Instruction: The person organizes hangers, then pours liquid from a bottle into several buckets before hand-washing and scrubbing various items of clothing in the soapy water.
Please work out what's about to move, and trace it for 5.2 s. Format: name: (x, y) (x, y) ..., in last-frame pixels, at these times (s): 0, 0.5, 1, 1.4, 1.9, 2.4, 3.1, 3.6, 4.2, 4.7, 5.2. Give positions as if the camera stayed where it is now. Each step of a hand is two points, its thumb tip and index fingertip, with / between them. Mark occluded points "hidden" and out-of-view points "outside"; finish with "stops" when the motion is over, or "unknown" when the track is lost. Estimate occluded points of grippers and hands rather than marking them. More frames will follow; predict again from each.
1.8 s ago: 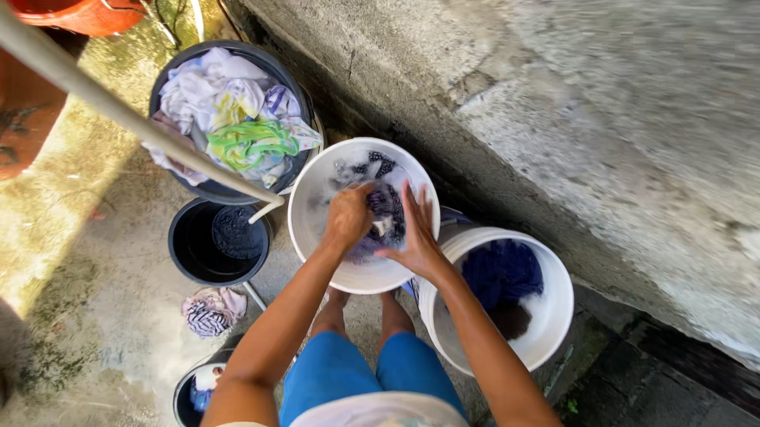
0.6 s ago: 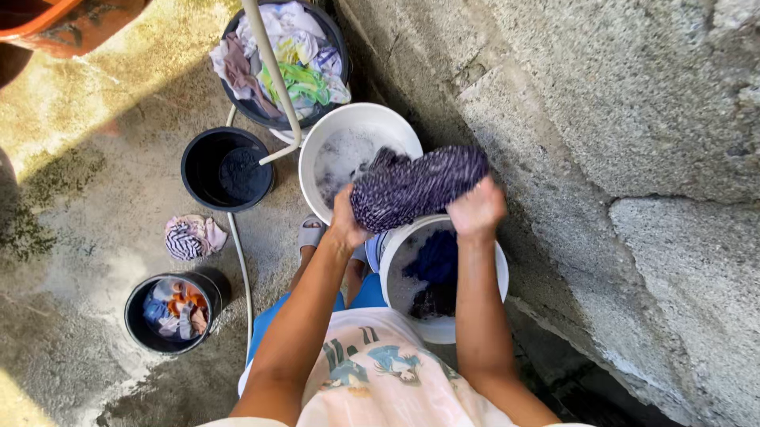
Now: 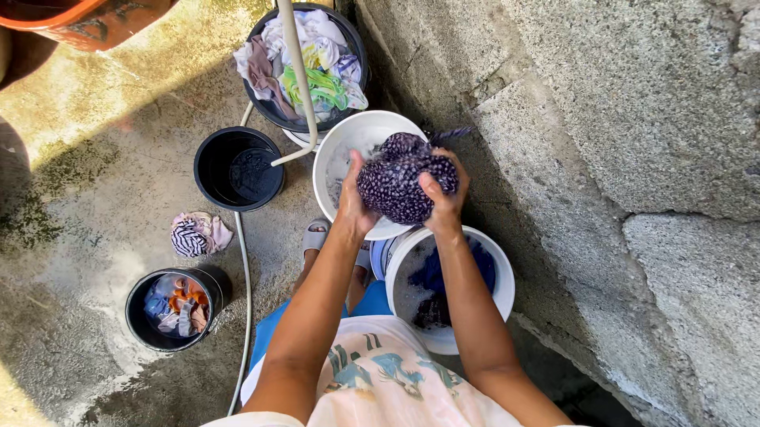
dark purple dotted garment: (404, 180) (402, 196) outside outside stops
green, white and black striped garment: hidden hidden hidden (376, 179) (376, 179) (376, 177) (380, 172) (406, 179) (371, 188) (385, 186) (399, 158)
bright green patterned cloth: (313, 88) (313, 88) (313, 88) (313, 88) (308, 76) (301, 62) (317, 62) stops
bunch of white and pastel clothes: (299, 64) (299, 64) (299, 64) (299, 64) (306, 77) (309, 48) (311, 57) (309, 65) stops
left hand: (355, 151)/(390, 151) (400, 194)/(398, 183) outside (293, 67)/(281, 28) (332, 110)/(335, 98) (283, 43)/(290, 21) (322, 59)/(316, 53) (382, 145)/(381, 144) (386, 177)/(383, 188) (374, 193)/(383, 171) (401, 179)/(406, 173)
right hand: (433, 170)/(437, 147) (410, 148)/(391, 157) (387, 175)/(382, 178) (350, 175)/(349, 171) (356, 202)/(355, 200) (371, 189)/(375, 182) (379, 190)/(388, 187) (418, 212)/(441, 211) (395, 198)/(390, 204) (389, 216)/(400, 204) (367, 195)/(408, 165)

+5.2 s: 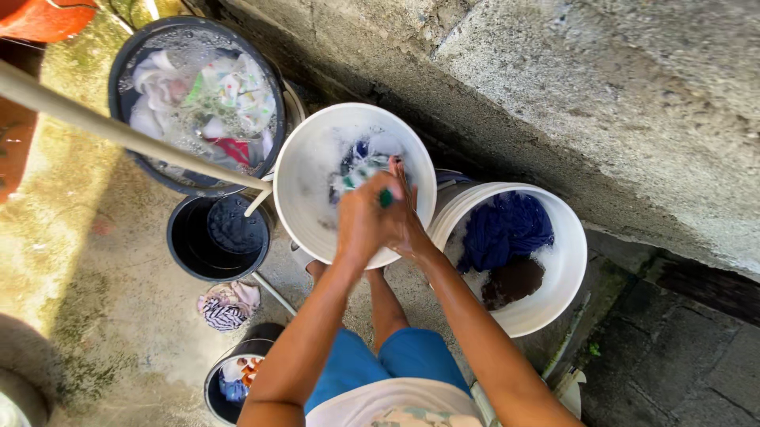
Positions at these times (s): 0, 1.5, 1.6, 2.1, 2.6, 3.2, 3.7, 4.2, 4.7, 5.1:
green, white and black striped garment: (370, 180) (384, 243) (372, 266) outside outside hidden hidden hidden hidden hidden
multicolored floral garment: hidden hidden hidden hidden hidden hidden (348, 206) (359, 192) (320, 197) (416, 210)
left hand: (388, 203)/(390, 193) (386, 286)/(377, 260) (391, 321)/(387, 291) outside (141, 281)/(167, 264) (388, 173)/(373, 153) (359, 277)/(364, 249) (372, 208)/(362, 190) (272, 213)/(253, 192) (374, 203)/(392, 201)
right hand: (359, 234)/(386, 170) (379, 173)/(362, 183) (355, 207)/(353, 215) (302, 203)/(302, 212) (340, 212)/(336, 213) (412, 223)/(406, 215) (405, 221)/(397, 210) (391, 249)/(403, 194) (368, 236)/(361, 169) (452, 209)/(428, 153)

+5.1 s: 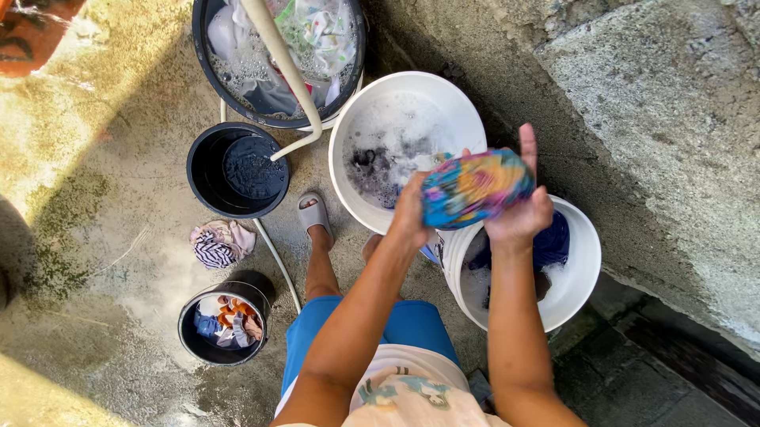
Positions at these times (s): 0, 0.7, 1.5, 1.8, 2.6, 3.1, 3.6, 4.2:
multicolored floral garment: (475, 187) (439, 181) hidden hidden hidden hidden hidden hidden
small blue cloth: hidden hidden (396, 204) (380, 195) (408, 175) (461, 209) (437, 176) (437, 176)
gray cloth: hidden hidden hidden hidden hidden hidden (380, 115) (407, 201)
left hand: (430, 172)/(444, 177) (425, 156)/(419, 165) outside (350, 164)/(364, 160) (397, 128)/(385, 113) (443, 217)/(441, 205) (405, 143)/(403, 132) (395, 225)/(409, 211)
right hand: (524, 190)/(510, 136) (482, 147)/(446, 143) (406, 204)/(410, 204) (432, 212)/(423, 213) (463, 198)/(459, 193) (464, 184)/(457, 172) (462, 205)/(453, 193) (498, 222)/(492, 214)

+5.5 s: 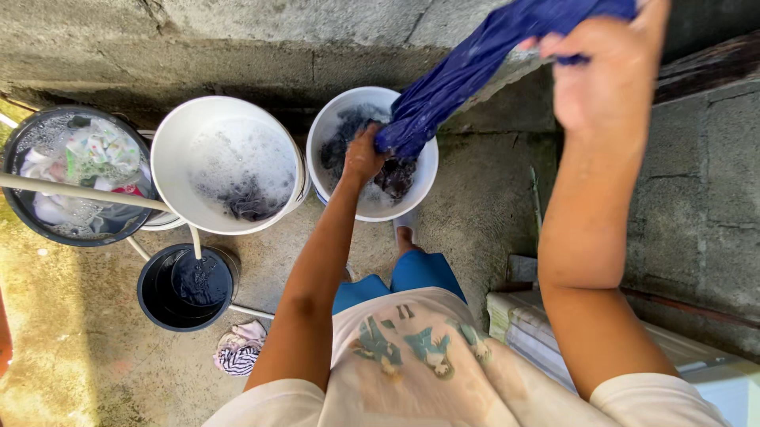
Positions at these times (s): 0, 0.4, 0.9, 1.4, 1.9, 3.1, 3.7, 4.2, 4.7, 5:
large navy blue garment: (469, 65) (477, 88) (368, 149) (371, 137) (375, 121) (349, 143) stops
dark green garment: (344, 148) (344, 148) (344, 148) (344, 148) (344, 148) (366, 177) (378, 169) (388, 164) (393, 149) (400, 146)
left hand: (384, 150)/(379, 118) (443, 114)/(477, 68) (375, 188)/(352, 165) (367, 180)/(350, 169) (404, 142)/(365, 147) (394, 152)/(378, 146) (368, 169)/(375, 168) (350, 181)/(343, 193) (407, 96)/(413, 113) (350, 168)/(345, 185)
right hand: (559, 41)/outside (503, 58)/(509, 35) (395, 167)/(371, 139) (379, 169)/(372, 155) (386, 101)/(373, 116) (385, 141)/(372, 135) (388, 144)/(372, 133) (391, 129)/(383, 135) (372, 119)/(376, 142) (392, 110)/(393, 113)

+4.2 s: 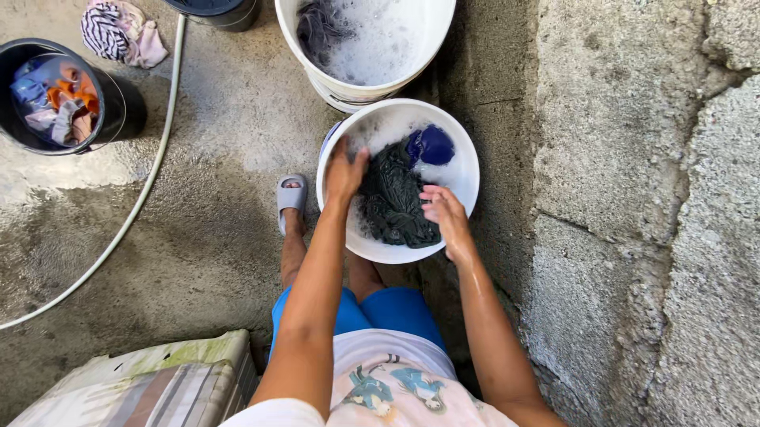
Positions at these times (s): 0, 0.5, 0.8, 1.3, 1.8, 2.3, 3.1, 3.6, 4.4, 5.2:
dark green garment: (395, 196) (422, 200) (418, 209) (398, 184) (412, 199) hidden hidden hidden hidden hidden
black garment: hidden hidden hidden hidden hidden (377, 190) (403, 182) (383, 210) (389, 198) (424, 230)
red garment: hidden hidden hidden hidden hidden hidden hidden hidden (363, 168) (433, 164)
left hand: (367, 151)/(351, 143) (489, 211)/(465, 220) (382, 150)/(361, 145) (432, 238)/(421, 214) (351, 150)/(334, 142) (374, 190)/(357, 188) (379, 189)/(361, 170) (356, 162)/(338, 156) (363, 178)/(352, 157) (541, 204)/(521, 169)
right hand: (436, 196)/(426, 187) (448, 171)/(419, 178) (461, 194)/(456, 196) (411, 199)/(414, 180) (380, 209)/(370, 181) (404, 200)/(400, 191) (407, 217)/(436, 165) (404, 187)/(412, 179) (392, 198)/(401, 170) (433, 223)/(450, 163)

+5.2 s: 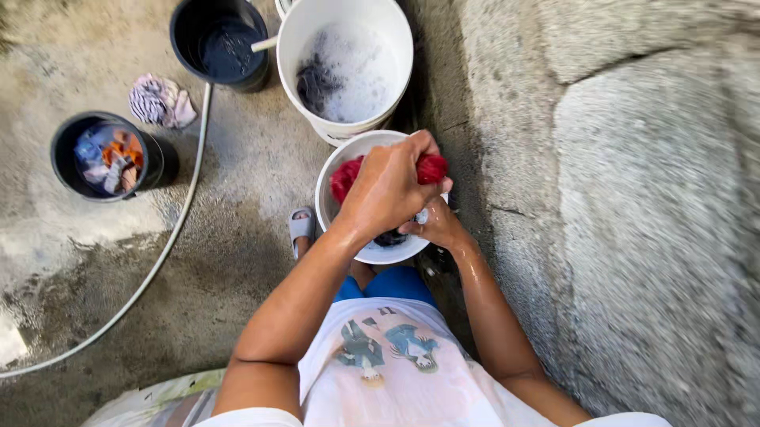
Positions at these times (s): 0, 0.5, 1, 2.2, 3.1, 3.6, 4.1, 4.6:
red garment: (386, 174) (406, 183) (370, 187) (377, 197) (379, 175) (381, 164) (378, 204) (427, 206)
left hand: (441, 187)/(426, 166) (451, 242)/(419, 223) (360, 181)/(356, 162) (433, 232)/(411, 225) (363, 191)/(361, 173) (404, 176)/(400, 158) (346, 172)/(367, 173) (406, 188)/(424, 189)
right hand: (400, 223)/(410, 178) (403, 212)/(408, 178) (385, 207)/(386, 200) (394, 175)/(388, 167) (377, 208)/(389, 177) (370, 204)/(381, 172) (362, 231)/(368, 174) (476, 164)/(416, 155)

